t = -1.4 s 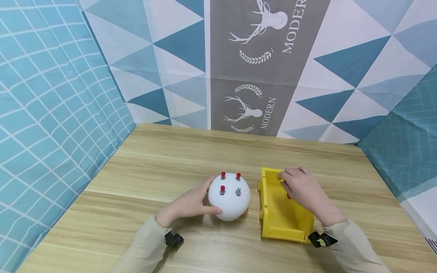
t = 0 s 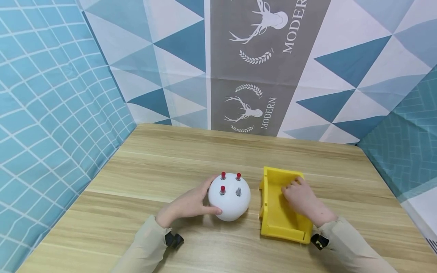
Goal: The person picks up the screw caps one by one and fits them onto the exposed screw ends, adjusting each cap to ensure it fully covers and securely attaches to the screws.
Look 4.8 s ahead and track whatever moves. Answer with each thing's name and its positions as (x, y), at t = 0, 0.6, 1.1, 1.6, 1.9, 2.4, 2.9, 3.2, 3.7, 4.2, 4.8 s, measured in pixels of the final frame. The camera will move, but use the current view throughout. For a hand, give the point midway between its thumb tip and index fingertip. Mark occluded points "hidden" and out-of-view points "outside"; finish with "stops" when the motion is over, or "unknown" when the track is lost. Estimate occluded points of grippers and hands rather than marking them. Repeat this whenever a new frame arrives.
small red screw cap: hidden hidden hidden (281, 195) (276, 193) (261, 189) (252, 187) (244, 186) (239, 186) stops
right hand: (284, 196) (286, 198) (285, 201) (280, 199) (274, 196) (259, 192) (248, 190) (241, 188) (234, 187) (234, 190) (233, 192)

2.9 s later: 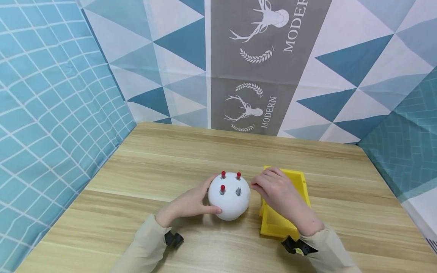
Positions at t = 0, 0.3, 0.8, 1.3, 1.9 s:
small red screw cap: (252, 187) (245, 186) (239, 186) stops
right hand: (248, 189) (241, 188) (234, 187) (234, 189) (233, 191)

